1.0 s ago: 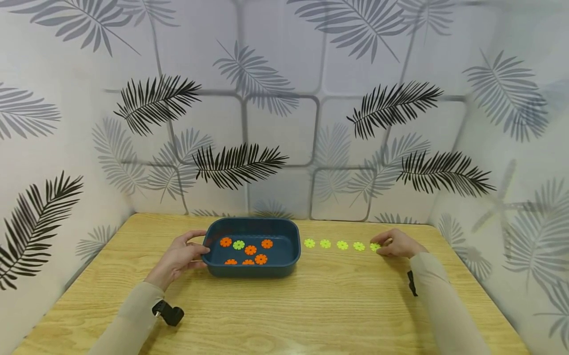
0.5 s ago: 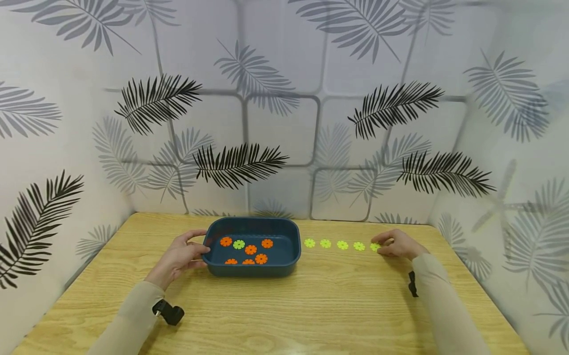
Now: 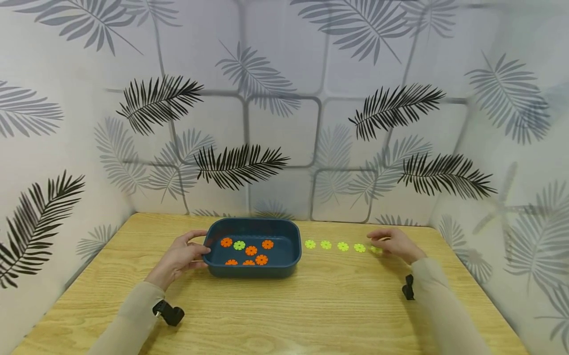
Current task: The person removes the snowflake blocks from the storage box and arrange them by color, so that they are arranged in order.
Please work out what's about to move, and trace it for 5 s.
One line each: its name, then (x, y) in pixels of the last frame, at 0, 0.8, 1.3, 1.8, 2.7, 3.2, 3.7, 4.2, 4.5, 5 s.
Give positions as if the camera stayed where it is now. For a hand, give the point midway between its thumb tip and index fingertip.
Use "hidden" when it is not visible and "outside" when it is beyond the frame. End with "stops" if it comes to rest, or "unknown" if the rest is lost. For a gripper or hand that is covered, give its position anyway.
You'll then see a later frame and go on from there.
right hand: (363, 234) (333, 230) (308, 230) (289, 233) (262, 231) (254, 233) (247, 239) (247, 243) (245, 243) (243, 248)

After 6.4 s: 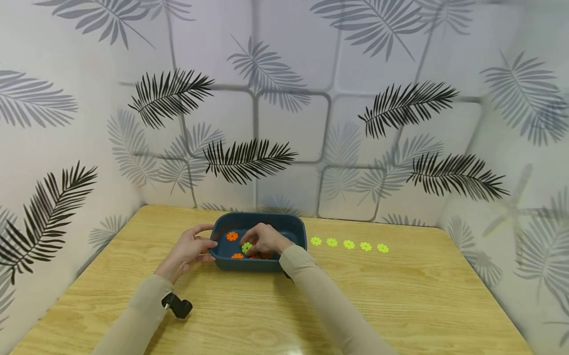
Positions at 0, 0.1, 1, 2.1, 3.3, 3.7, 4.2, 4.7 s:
yellow snowflake block: (247, 248) (247, 247) (252, 243) (287, 231) (340, 239) (354, 240) (372, 240) (386, 240)
right hand: (248, 244) (248, 243) (254, 238) (285, 228) (334, 235) (349, 235) (366, 236) (378, 235)

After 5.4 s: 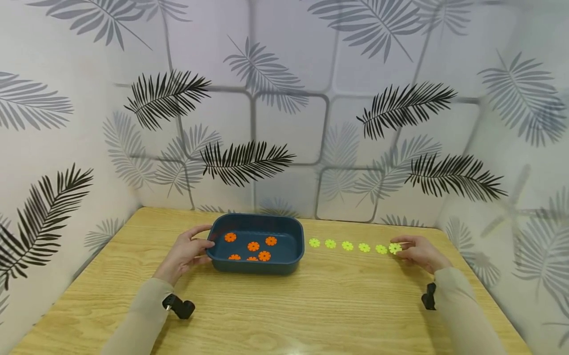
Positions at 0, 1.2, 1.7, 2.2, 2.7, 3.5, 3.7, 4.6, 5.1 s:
right hand: (385, 242) (390, 243) (390, 243) (377, 234) (356, 234) (316, 235) (307, 234) (275, 237) (268, 248)

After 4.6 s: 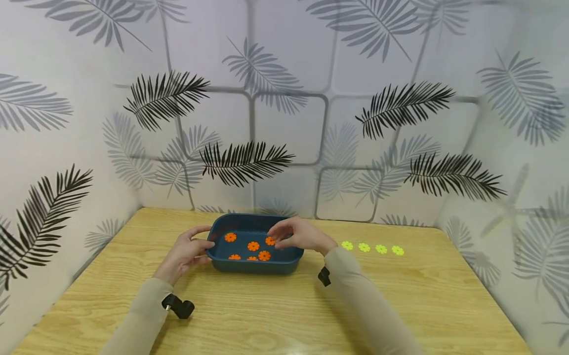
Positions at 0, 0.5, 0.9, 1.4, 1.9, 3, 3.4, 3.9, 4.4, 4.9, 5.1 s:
orange snowflake block: (264, 255) (264, 255) (264, 256) (265, 255) (266, 254) (275, 239) (288, 235) (303, 234) (310, 237) (315, 254) (314, 254)
right hand: (275, 237) (268, 247) (265, 251) (268, 250) (267, 249) (275, 236) (287, 232) (301, 231) (308, 234) (313, 250) (313, 250)

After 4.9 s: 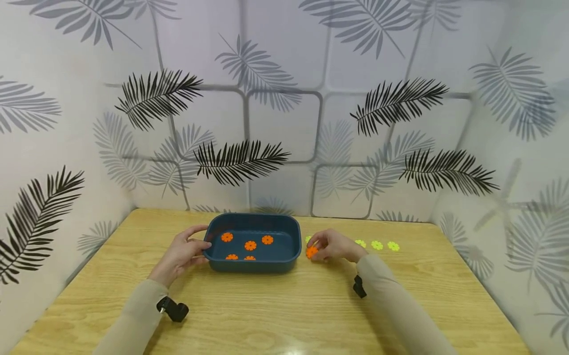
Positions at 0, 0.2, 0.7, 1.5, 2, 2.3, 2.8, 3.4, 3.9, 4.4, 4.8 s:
right hand: (310, 248) (310, 248) (310, 250) (311, 248) (308, 241) (302, 233) (289, 230) (274, 226) (270, 224) (270, 231) (268, 236)

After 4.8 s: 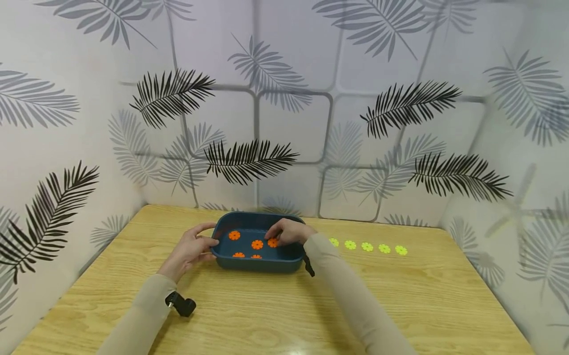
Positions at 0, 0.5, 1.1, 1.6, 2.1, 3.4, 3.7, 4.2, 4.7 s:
orange snowflake block: (274, 243) (272, 245) (270, 246) (267, 244) (266, 239) (302, 235) (311, 236) (327, 244) (332, 251)
right hand: (275, 236) (273, 241) (270, 242) (267, 240) (267, 235) (300, 231) (308, 232) (324, 240) (330, 248)

